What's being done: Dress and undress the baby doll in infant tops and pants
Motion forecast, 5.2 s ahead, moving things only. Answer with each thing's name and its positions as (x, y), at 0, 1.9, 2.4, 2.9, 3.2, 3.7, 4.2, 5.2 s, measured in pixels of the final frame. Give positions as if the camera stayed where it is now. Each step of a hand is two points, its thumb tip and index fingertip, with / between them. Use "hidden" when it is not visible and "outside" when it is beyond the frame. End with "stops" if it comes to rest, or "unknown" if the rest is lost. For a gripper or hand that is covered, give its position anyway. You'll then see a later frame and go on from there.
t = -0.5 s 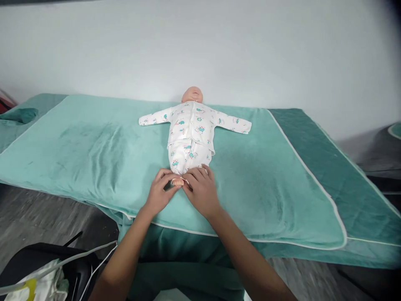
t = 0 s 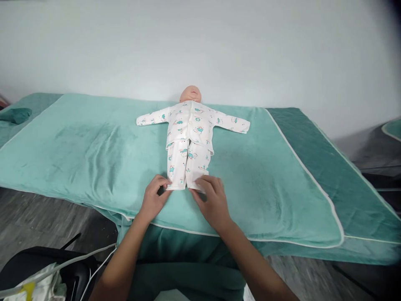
cream baby top: (41, 286) hidden hidden (64, 220) (132, 169) (208, 151) (271, 154) (266, 159)
right hand: (193, 188)/(193, 184) (214, 170)/(211, 171) (214, 169)/(212, 170) (186, 192)/(183, 182) (164, 198)/(169, 143) (193, 145)/(194, 129) (268, 149)/(271, 141) (191, 105)/(194, 107)

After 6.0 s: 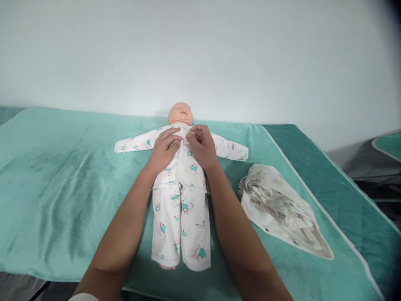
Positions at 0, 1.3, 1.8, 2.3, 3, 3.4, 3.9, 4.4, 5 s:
baby doll: (182, 159) (182, 159) (182, 159) (182, 159) (182, 159) (182, 159) (181, 157) (180, 157) (191, 155)
white baby top with teal print: (182, 161) (181, 158) (181, 156) (210, 156) (204, 162) (149, 162) (149, 158) (147, 164) (156, 163)
left hand: (179, 142)/(185, 143) (181, 162)/(182, 161) (183, 162)/(181, 161) (138, 144)/(133, 144) (152, 144)/(158, 132) (150, 139)/(151, 129) (142, 136)/(144, 142) (142, 137)/(145, 142) (138, 139)/(137, 133)
right hand: (188, 137)/(191, 134) (192, 151)/(189, 150) (187, 161)/(184, 154) (229, 143)/(226, 146) (205, 139)/(200, 129) (196, 131)/(194, 121) (164, 141)/(160, 136) (154, 142)/(151, 139) (166, 131)/(167, 131)

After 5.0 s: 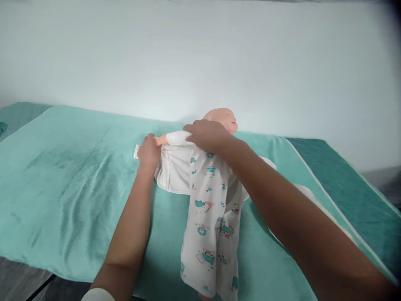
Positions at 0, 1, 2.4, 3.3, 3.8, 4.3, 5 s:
baby doll: (214, 166) (202, 165) (202, 163) (194, 156) (188, 162) (196, 165) (196, 162)
white baby top with teal print: (174, 169) (240, 176) (241, 179) (237, 175) (236, 175) (244, 178) (244, 178)
white baby pants with teal print: (212, 222) (212, 222) (212, 222) (212, 222) (212, 222) (212, 222) (205, 214)
left hand: (157, 143)/(156, 137) (164, 148)/(168, 135) (236, 155)/(230, 156) (218, 141)/(225, 137) (216, 140)/(221, 138) (199, 141)/(200, 138) (198, 151)/(194, 151)
right hand: (188, 138)/(189, 137) (227, 155)/(225, 143) (241, 152)/(238, 148) (253, 156)/(247, 148) (260, 150)/(261, 143) (247, 148)/(247, 141) (199, 164)/(204, 149)

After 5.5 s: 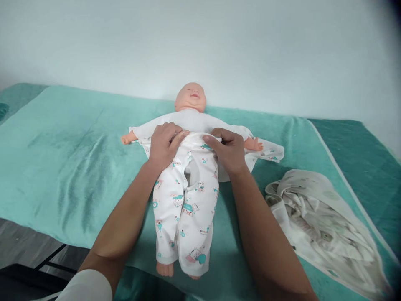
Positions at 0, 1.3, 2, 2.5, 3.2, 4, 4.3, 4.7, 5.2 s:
white baby pants with teal print: (187, 196) (186, 184) (182, 199) (181, 209) (182, 212) (176, 296) outside hidden outside
left hand: (188, 132)/(181, 138) (163, 144)/(161, 145) (158, 171)/(152, 175) (160, 196)/(151, 200) (176, 256)/(165, 203) outside/(165, 293) outside unknown
right hand: (203, 136)/(217, 146) (213, 153)/(218, 158) (207, 186)/(213, 189) (203, 208)/(216, 213) (180, 249)/(200, 209) outside outside unknown

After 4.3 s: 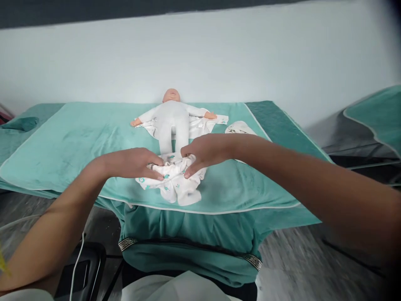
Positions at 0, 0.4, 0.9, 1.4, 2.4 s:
baby doll: (172, 119) (172, 119) (172, 119) (176, 128) (129, 121)
white baby pants with teal print: (175, 178) (179, 151) (150, 135) (146, 147) (146, 147)
left hand: (166, 176)/(156, 177) (166, 135)/(154, 129) (126, 87)/(120, 86) (162, 137)/(159, 132) (117, 115)/(123, 122)
right hand: (184, 177)/(192, 163) (173, 123)/(188, 115) (140, 83)/(148, 102) (160, 114)/(166, 101) (128, 99)/(133, 96)

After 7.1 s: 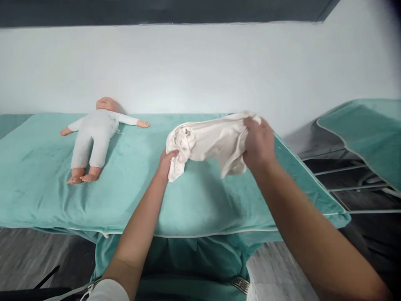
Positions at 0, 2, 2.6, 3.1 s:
cream baby pants: hidden hidden (209, 164) (225, 164)

